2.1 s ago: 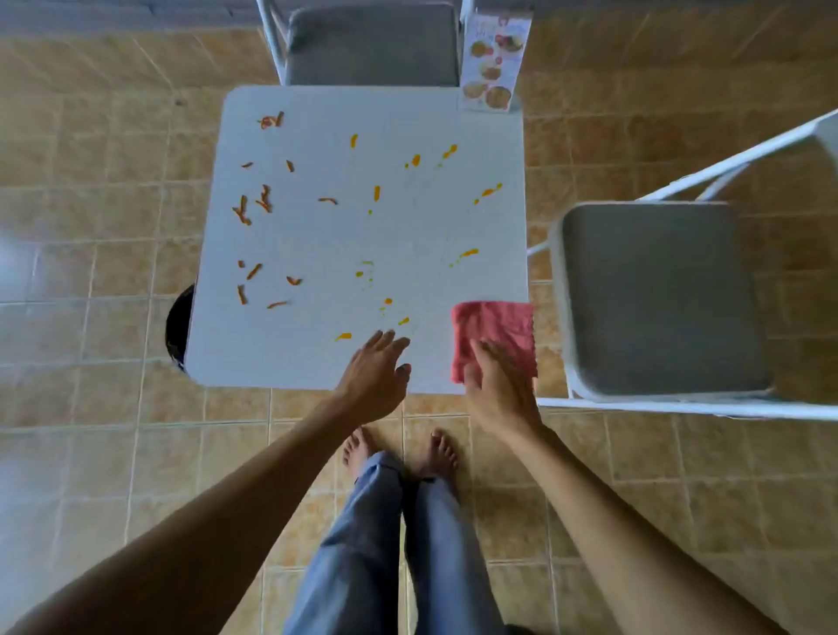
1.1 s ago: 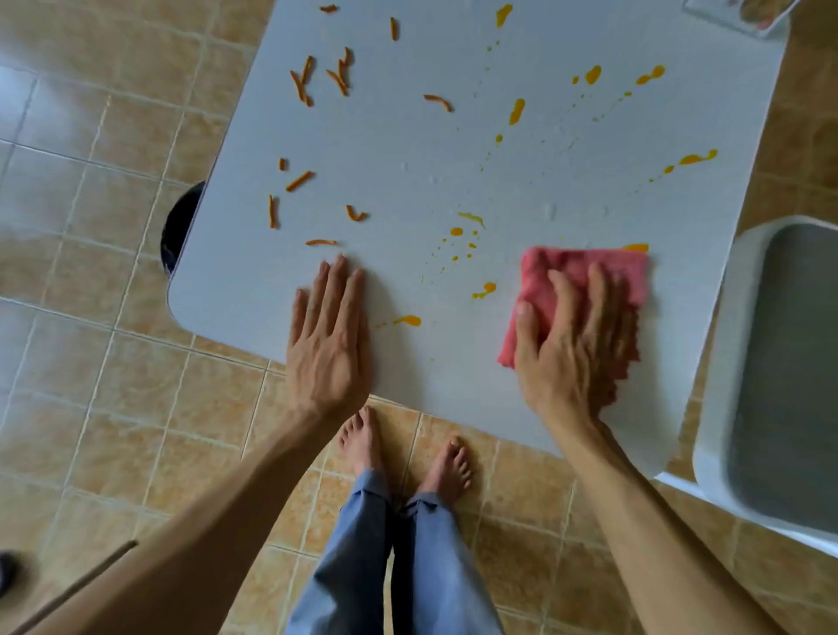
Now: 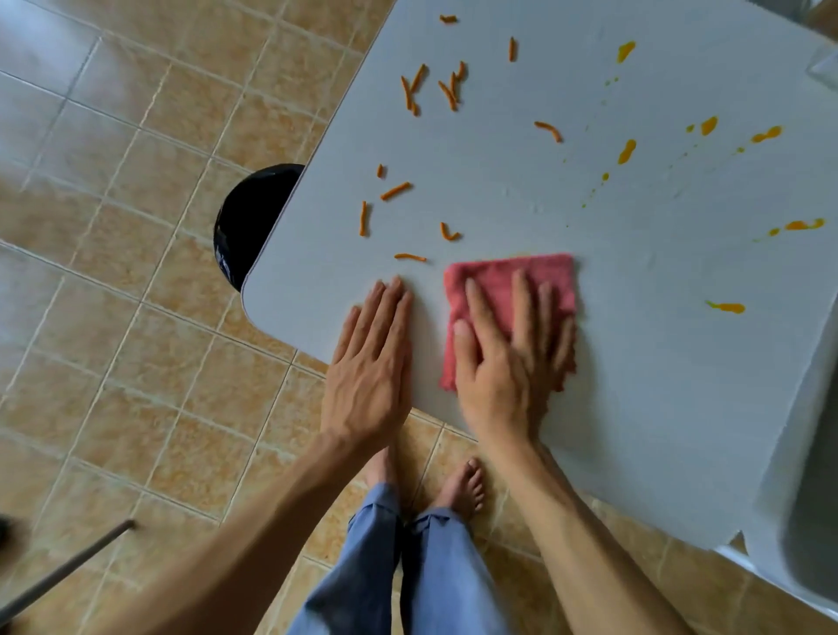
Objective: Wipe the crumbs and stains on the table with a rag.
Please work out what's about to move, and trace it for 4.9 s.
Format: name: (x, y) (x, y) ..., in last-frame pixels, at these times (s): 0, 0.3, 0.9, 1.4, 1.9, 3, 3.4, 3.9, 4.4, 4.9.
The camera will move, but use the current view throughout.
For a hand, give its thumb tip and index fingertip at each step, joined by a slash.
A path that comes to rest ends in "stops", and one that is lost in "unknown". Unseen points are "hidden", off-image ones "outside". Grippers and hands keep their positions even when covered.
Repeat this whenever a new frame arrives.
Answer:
pink rag: (511, 318) (575, 358) (471, 267) (531, 329) (595, 419) (666, 338) (717, 264) (763, 282) (704, 262) (609, 256)
left hand: (402, 344)/(398, 294) (400, 343)/(400, 293) (402, 347)/(399, 294) (402, 337)/(400, 291) (480, 286)/(477, 244) (536, 270)/(524, 220) (534, 272)/(523, 222) (534, 273)/(524, 223) (507, 255)/(491, 212) (497, 254)/(471, 208)
right hand: (468, 322)/(480, 286) (534, 361)/(553, 327) (434, 280)/(431, 245) (491, 344)/(500, 302) (553, 429)/(574, 383) (623, 339)/(655, 299) (671, 249)/(699, 222) (723, 261)/(749, 237) (657, 260)/(666, 221) (570, 276)/(557, 232)

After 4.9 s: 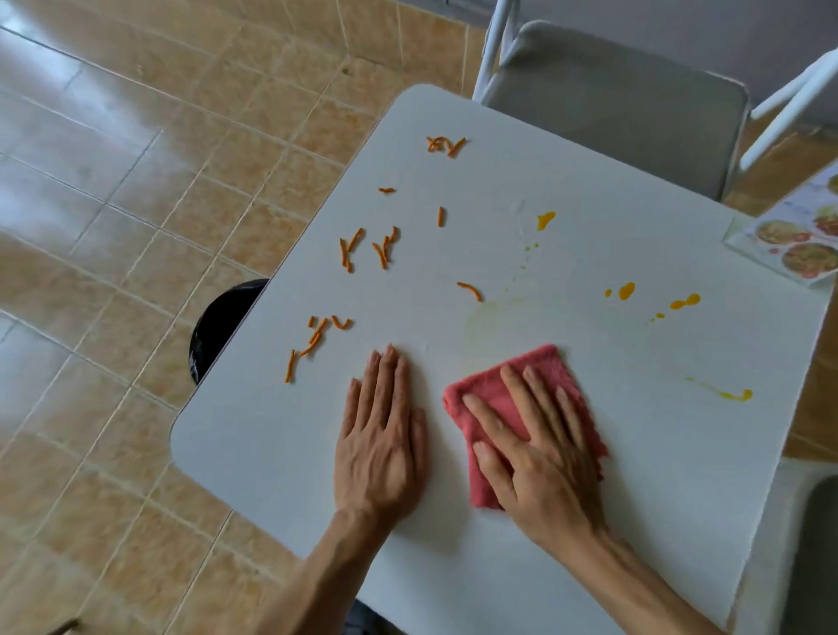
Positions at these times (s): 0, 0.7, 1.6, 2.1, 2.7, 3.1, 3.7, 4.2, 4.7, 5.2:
pink rag: (521, 422) (578, 324) (683, 399) (711, 361) (609, 208) (599, 207) (515, 169) (582, 222) (615, 268) (571, 368)
left hand: (413, 410)/(393, 361) (407, 402)/(390, 358) (509, 330)/(487, 284) (509, 327)/(489, 281) (460, 326)/(448, 284) (458, 325)/(449, 282) (456, 328)/(448, 285) (457, 327)/(449, 284) (457, 326)/(449, 283) (398, 418)/(389, 369)
right hand: (482, 439)/(473, 392) (539, 328)/(547, 289) (638, 407)/(648, 360) (671, 358)/(687, 321) (566, 212)/(586, 181) (562, 214)/(574, 182) (476, 178)/(489, 145) (543, 228)/(556, 202) (586, 282)/(588, 242) (531, 371)/(553, 329)

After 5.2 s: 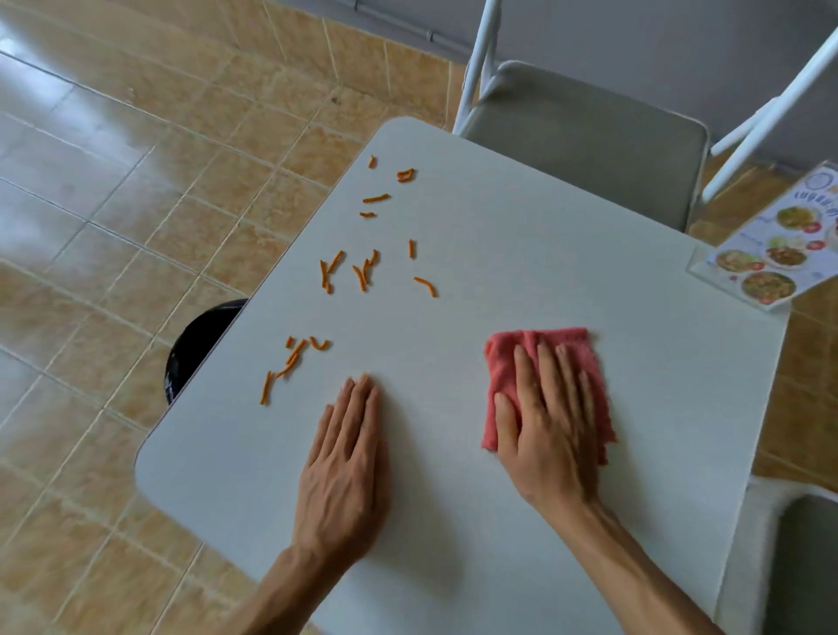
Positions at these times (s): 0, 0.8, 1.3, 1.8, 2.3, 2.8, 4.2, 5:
pink rag: (547, 390) (461, 328) (530, 337) (659, 412) (684, 538) (667, 522) (362, 518) outside
left hand: (374, 441)/(366, 391) (363, 456)/(358, 406) (363, 455)/(355, 404) (493, 450)/(487, 398) (513, 447)/(500, 391) (511, 447)/(501, 393) (298, 500)/(297, 442) (295, 500)/(297, 442)
right hand: (508, 393)/(529, 351) (410, 334)/(426, 296) (484, 343)/(495, 303) (612, 410)/(627, 367) (634, 530)/(657, 483) (623, 513)/(649, 473) (319, 519)/(338, 469) outside/(503, 602)

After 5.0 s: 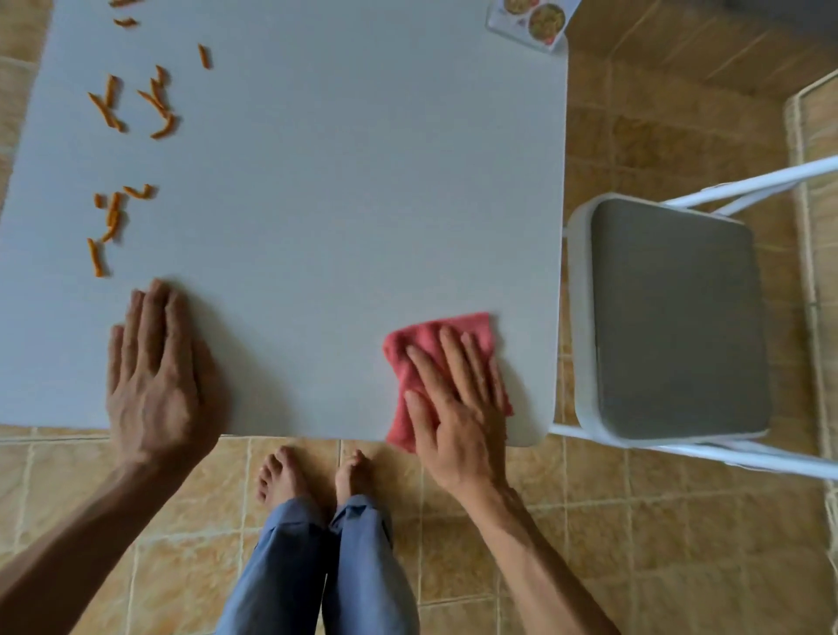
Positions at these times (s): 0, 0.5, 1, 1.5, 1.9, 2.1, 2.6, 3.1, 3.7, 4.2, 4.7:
pink rag: (445, 374) (368, 386) (290, 328) (315, 278) (198, 337) (167, 263) (186, 252) (133, 253) (299, 194) (294, 63) outside
orange stick crumbs: (141, 111) (141, 111) (141, 111) (141, 111) (141, 111) (139, 107) (161, 93) stops
left hand: (193, 348)/(165, 297) (192, 345)/(163, 297) (192, 344)/(162, 300) (48, 383)/(2, 342) (56, 370)/(11, 337) (56, 379)/(9, 338) (58, 385)/(9, 343) (56, 381)/(16, 343) (75, 233)/(39, 193) (100, 179)/(51, 140) (103, 183)/(53, 142)
right hand: (416, 386)/(418, 343) (339, 410)/(330, 364) (231, 345)/(230, 298) (238, 285)/(249, 245) (116, 372)/(83, 336) (76, 277)/(68, 236) (97, 253)/(101, 212) (33, 273)/(20, 234) (226, 171)/(229, 140) (226, 26)/outside outside

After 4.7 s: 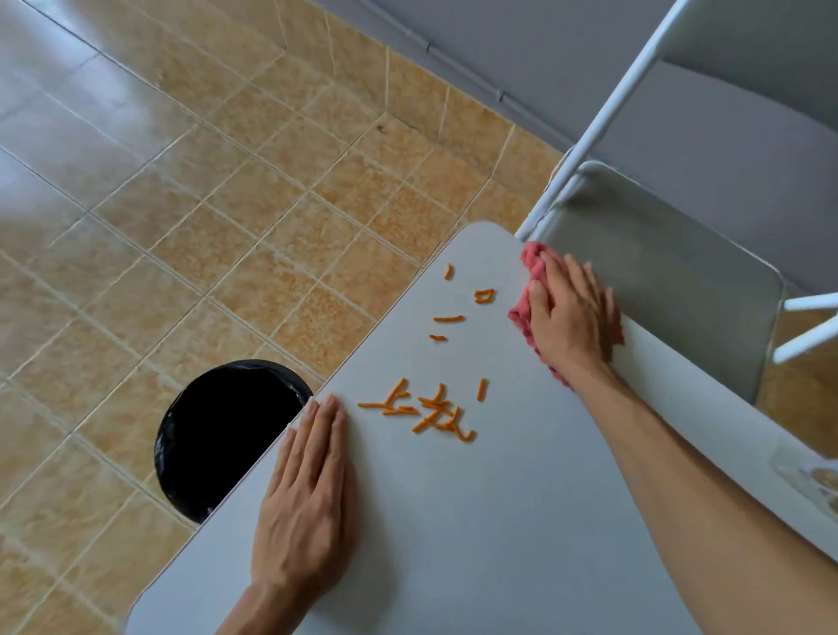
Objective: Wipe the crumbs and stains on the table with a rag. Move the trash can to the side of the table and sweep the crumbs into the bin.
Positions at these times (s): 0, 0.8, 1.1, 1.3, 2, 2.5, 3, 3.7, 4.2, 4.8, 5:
pink rag: (560, 312) (460, 299) (520, 318) (500, 347) (541, 458) (565, 447) stops
black lined trash can: (229, 436) (229, 436) (229, 436) (229, 436) (229, 436) (229, 436) (229, 436) (217, 421) (198, 358) (246, 348) (266, 349)
orange stick crumbs: (429, 403) (427, 404) (428, 406) (425, 407) (409, 404) stops
left hand: (344, 468)/(330, 413) (345, 465)/(334, 412) (344, 465)/(333, 414) (344, 465)/(333, 414) (343, 464)/(332, 413) (194, 407)/(214, 388) (150, 437)/(145, 436) (121, 433)/(127, 444) (123, 366)/(127, 381) (161, 381)/(169, 393) (175, 379)/(183, 390)
right hand: (538, 284)/(544, 260) (425, 323)/(409, 295) (489, 327)/(478, 294) (471, 371)/(454, 339) (518, 451)/(529, 417) (229, 401)/(242, 373) (265, 391)/(271, 401) (296, 365)/(299, 367) (315, 303)/(298, 306) (341, 294)/(343, 300) (385, 294)/(379, 280)

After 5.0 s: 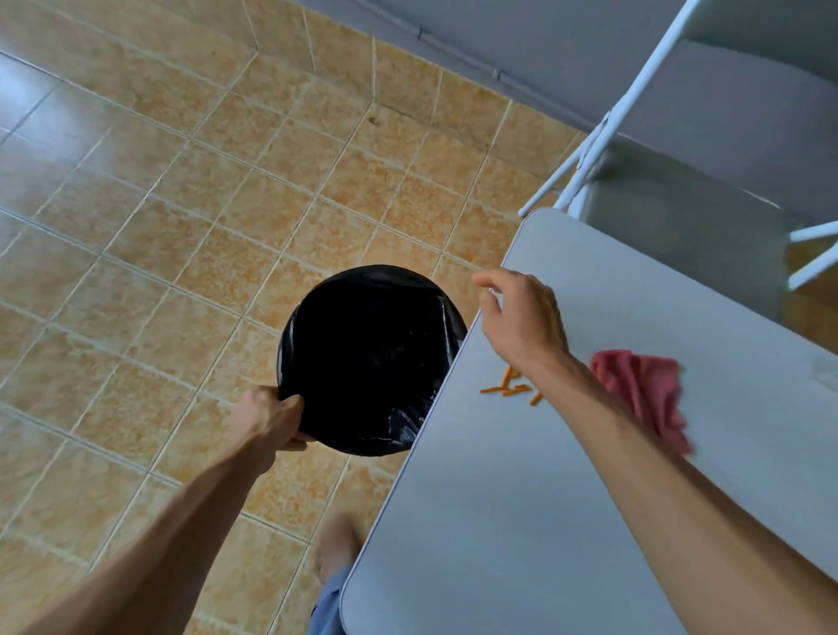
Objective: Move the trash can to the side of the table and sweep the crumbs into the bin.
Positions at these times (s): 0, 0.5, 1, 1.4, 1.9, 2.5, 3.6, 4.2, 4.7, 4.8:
pink rag: (644, 393) (630, 413) (582, 397) (549, 375) (466, 345) (537, 406) (538, 381) (538, 381) hidden hidden
black lined trash can: (372, 360) (394, 355) (400, 351) (407, 352) (404, 356) (397, 367) (353, 375) (299, 400) (317, 407) (320, 404)
orange stick crumbs: (513, 385) (513, 385) (515, 377) (483, 363) (309, 404) stops
left hand: (298, 402)/(307, 411) (327, 401)/(338, 406) (345, 401)/(352, 405) (347, 405)/(361, 407) (339, 411)/(354, 410) (332, 426)/(350, 423) (281, 435)/(298, 431) (227, 464)/(218, 466) (255, 458)/(251, 453) (258, 454)/(252, 451)
right hand: (489, 293)/(475, 281) (611, 395)/(618, 364) (567, 376)/(582, 353) (529, 359)/(538, 330) (443, 362)/(426, 324) (514, 400)/(528, 366) (419, 333)/(433, 300) (383, 337)/(385, 354) (385, 352)/(386, 364) (386, 350)/(387, 357)

